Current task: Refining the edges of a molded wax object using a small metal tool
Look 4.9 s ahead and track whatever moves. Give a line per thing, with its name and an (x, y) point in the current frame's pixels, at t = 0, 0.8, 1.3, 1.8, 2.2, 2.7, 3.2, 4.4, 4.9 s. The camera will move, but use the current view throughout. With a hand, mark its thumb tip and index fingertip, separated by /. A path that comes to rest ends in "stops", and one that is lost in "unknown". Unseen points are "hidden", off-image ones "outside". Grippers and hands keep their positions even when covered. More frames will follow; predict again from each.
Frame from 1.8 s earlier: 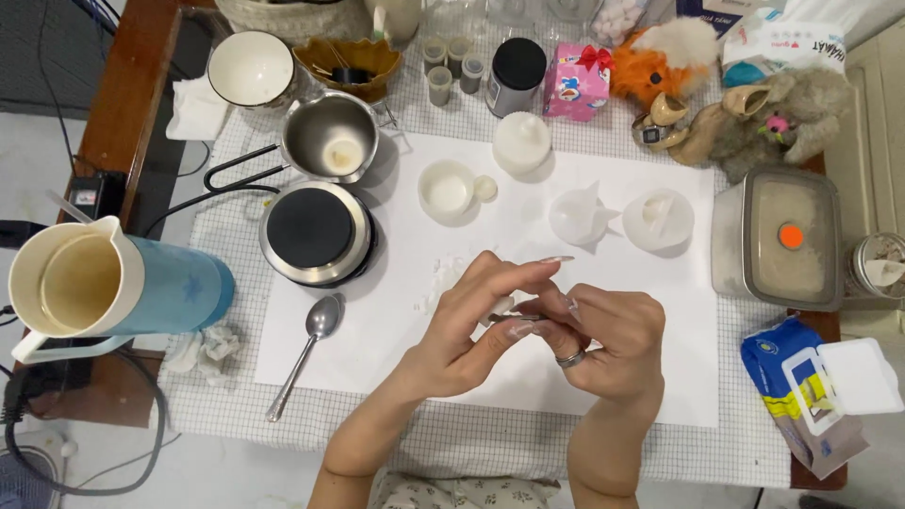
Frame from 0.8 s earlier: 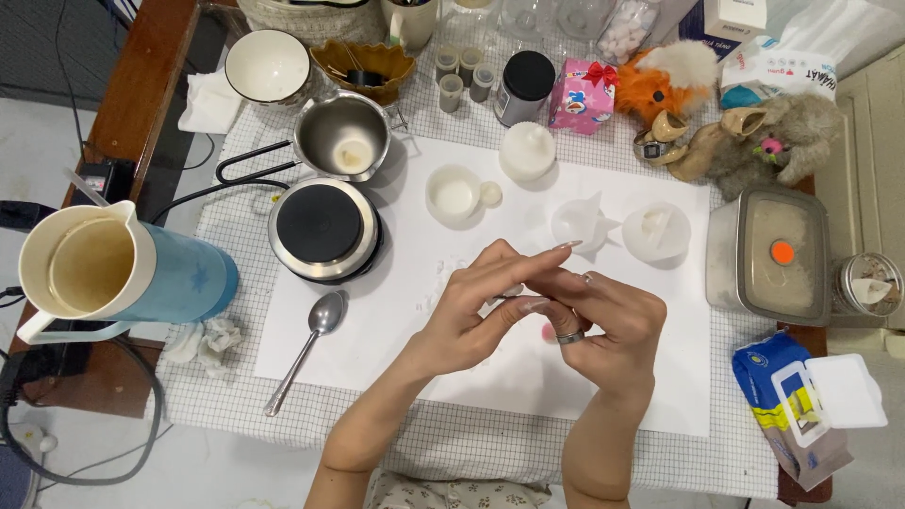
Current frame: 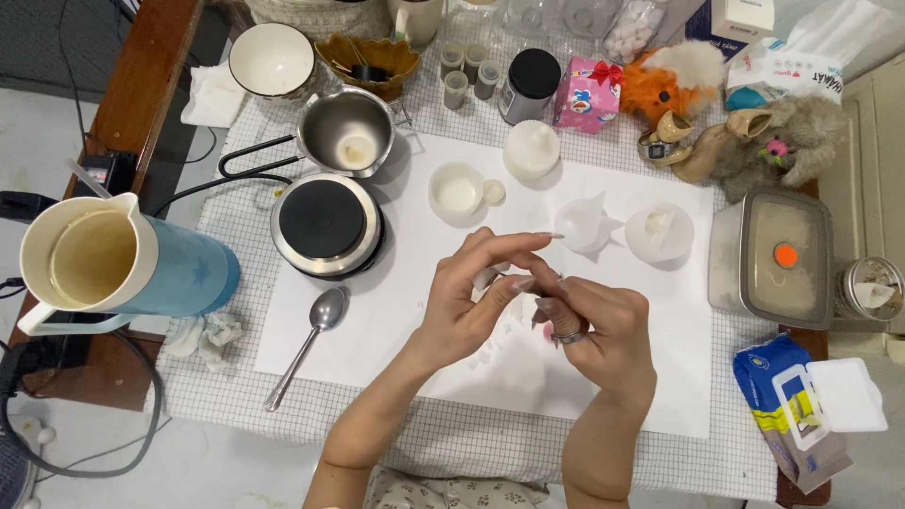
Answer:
thin metal sculpting tool: (544, 293) (560, 308) (550, 303) (550, 295) (552, 301) (544, 302) (554, 280) (487, 437) (527, 473)
small white molded wax piece: (491, 280) (495, 285) (497, 289) (513, 279) (507, 276) (499, 282) (517, 268) (430, 410) (462, 389)
left hand: (531, 276)/(553, 239) (538, 294)/(566, 237) (515, 283)/(506, 206) (536, 299)/(506, 197) (510, 289)/(530, 256) (521, 306)/(515, 244) (532, 269)/(531, 254) (444, 411)/(442, 388) (536, 397)/(553, 378)
right hand: (537, 296)/(530, 308) (539, 310)/(521, 290) (536, 299)/(526, 299) (542, 292)/(533, 288) (544, 297)/(524, 303) (541, 303)/(531, 296) (554, 278)/(545, 276) (491, 453)/(482, 431) (527, 411)/(529, 356)

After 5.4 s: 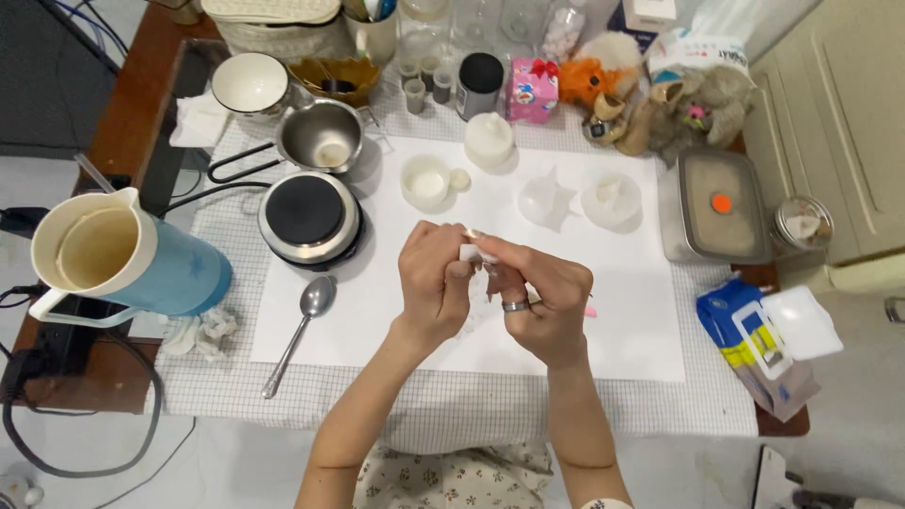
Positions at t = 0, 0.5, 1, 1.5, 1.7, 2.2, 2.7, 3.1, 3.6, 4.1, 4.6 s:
thin metal sculpting tool: (492, 287) (509, 242) (512, 231) (522, 225) (517, 233) (523, 245) (484, 262) (489, 269) (532, 229) (526, 226) (527, 214)
small white molded wax piece: (474, 254) (460, 184) (487, 214) (488, 219) (483, 230) (464, 210) (478, 236) (475, 238) (534, 225) (505, 214) (495, 213)
white wedge-shaped wax fragment: hidden hidden hidden hidden hidden hidden hidden hidden (453, 202) (467, 235) (419, 227)
left hand: (460, 269)/(479, 272) (457, 179)/(458, 212) (481, 193)/(472, 234) (487, 201)/(473, 242) (481, 237)/(472, 236) (454, 194)/(438, 237) (471, 224)/(461, 245) (483, 236)/(475, 255) (457, 183)/(476, 177) (498, 228)/(499, 208) (453, 188)/(450, 200)
right hand: (491, 264)/(479, 240) (465, 244)/(483, 190) (488, 227)/(490, 228) (493, 221)/(493, 242) (493, 230)/(490, 255) (463, 251)/(484, 203) (490, 236)/(482, 263) (493, 231)/(495, 272) (546, 231)/(519, 231) (524, 219)/(499, 222) (538, 197)/(518, 159)

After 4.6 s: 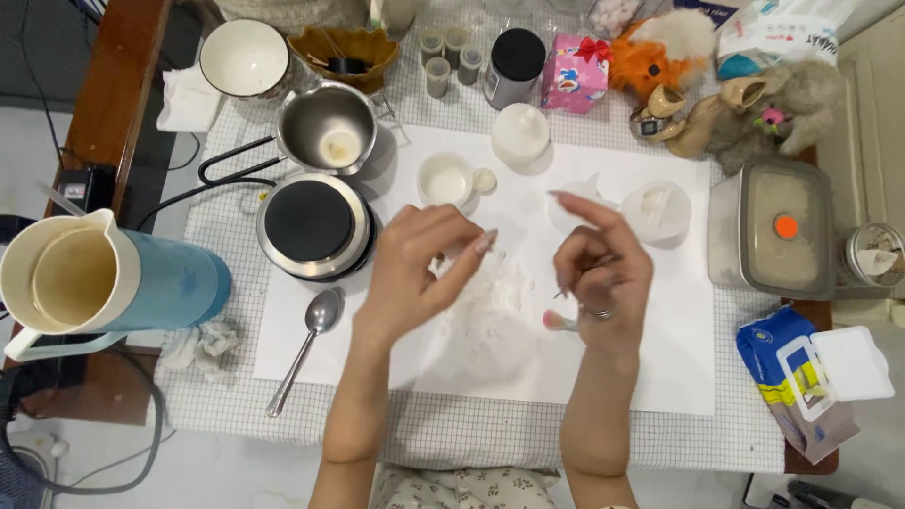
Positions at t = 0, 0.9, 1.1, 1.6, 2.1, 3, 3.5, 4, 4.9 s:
thin metal sculpting tool: (577, 286) hidden hidden (555, 306) (578, 314) (623, 328) (614, 346) (610, 345) (553, 307)
small white molded wax piece: (536, 279) (511, 280) (511, 274) (519, 285) hidden hidden hidden hidden (495, 279)
white wedge-shaped wax fragment: (441, 263) (426, 241) stops
left hand: (487, 244)/(482, 254) (502, 280)/(504, 312) (502, 273)/(510, 301) (512, 278)/(518, 302) (516, 287)/(521, 299) unknown
right hand: (598, 282)/(567, 203) (551, 280)/(539, 261) (564, 299)/(531, 258) (525, 299)/(519, 257) (529, 306)/(510, 280) (568, 304)/(552, 277) (554, 330)/(541, 305) (559, 332)/(543, 307) (546, 301)/(557, 250)

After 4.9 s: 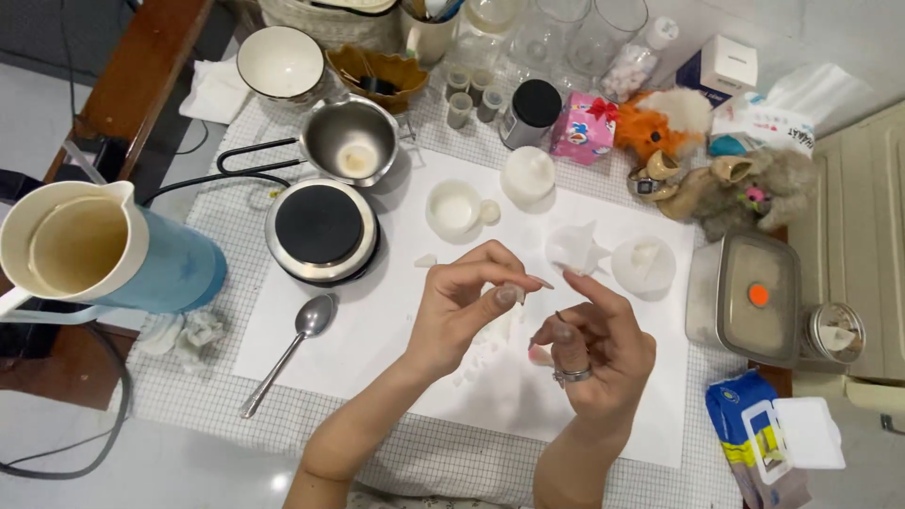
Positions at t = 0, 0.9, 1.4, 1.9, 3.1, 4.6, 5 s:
thin metal sculpting tool: (566, 328) (739, 370) (783, 301) (572, 310) (545, 317) (554, 318) (563, 321)
small white molded wax piece: (518, 294) (453, 271) (438, 250) (497, 270) (502, 296) stops
left hand: (517, 288)/(538, 285) (450, 257)/(459, 254) (448, 250)/(446, 235) (514, 289)/(511, 255) (523, 310)/(522, 281) (514, 305)/(516, 282) (524, 312)/(529, 305)
right hand: (561, 321)/(574, 276) (804, 366)/(813, 321) (771, 317)/(790, 285) (566, 309)/(564, 297) (539, 312)/(527, 308) (548, 314)/(545, 310) (554, 313)/(549, 310)

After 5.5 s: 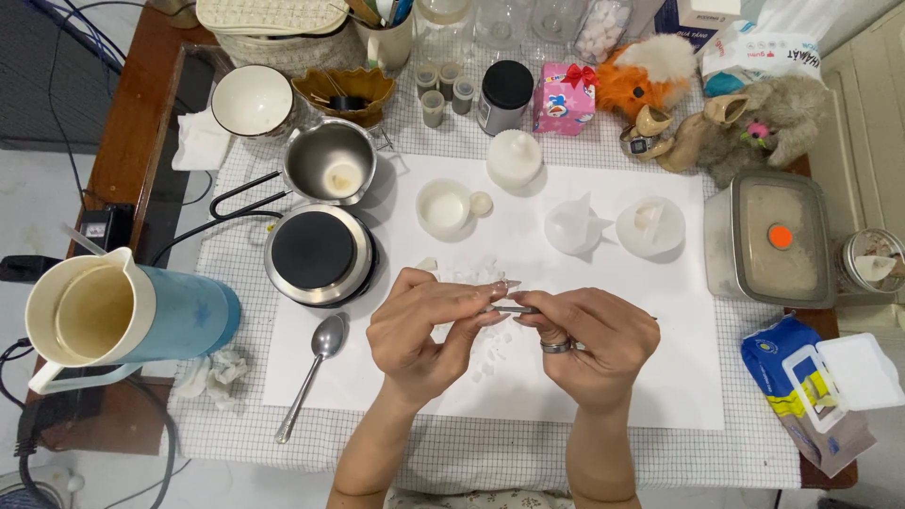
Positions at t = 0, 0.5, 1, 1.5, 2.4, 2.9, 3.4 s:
thin metal sculpting tool: (544, 311) (549, 298) (537, 315) (543, 323) (562, 298) (569, 313) (571, 309)
small white molded wax piece: (475, 296) (473, 294) (489, 314) (492, 325) (507, 289) (496, 292) hidden
left hand: (496, 305)/(491, 300) (490, 297)/(485, 282) (504, 315)/(500, 304) (497, 323)/(495, 313) (499, 288)/(494, 282) (502, 293)/(485, 290) (495, 298)/(486, 294)
right hand: (526, 299)/(520, 301) (534, 295)/(529, 292) (525, 308)/(522, 307) (527, 321)/(525, 320) (545, 291)/(547, 281) (527, 295)/(528, 287) (558, 307)/(555, 286)

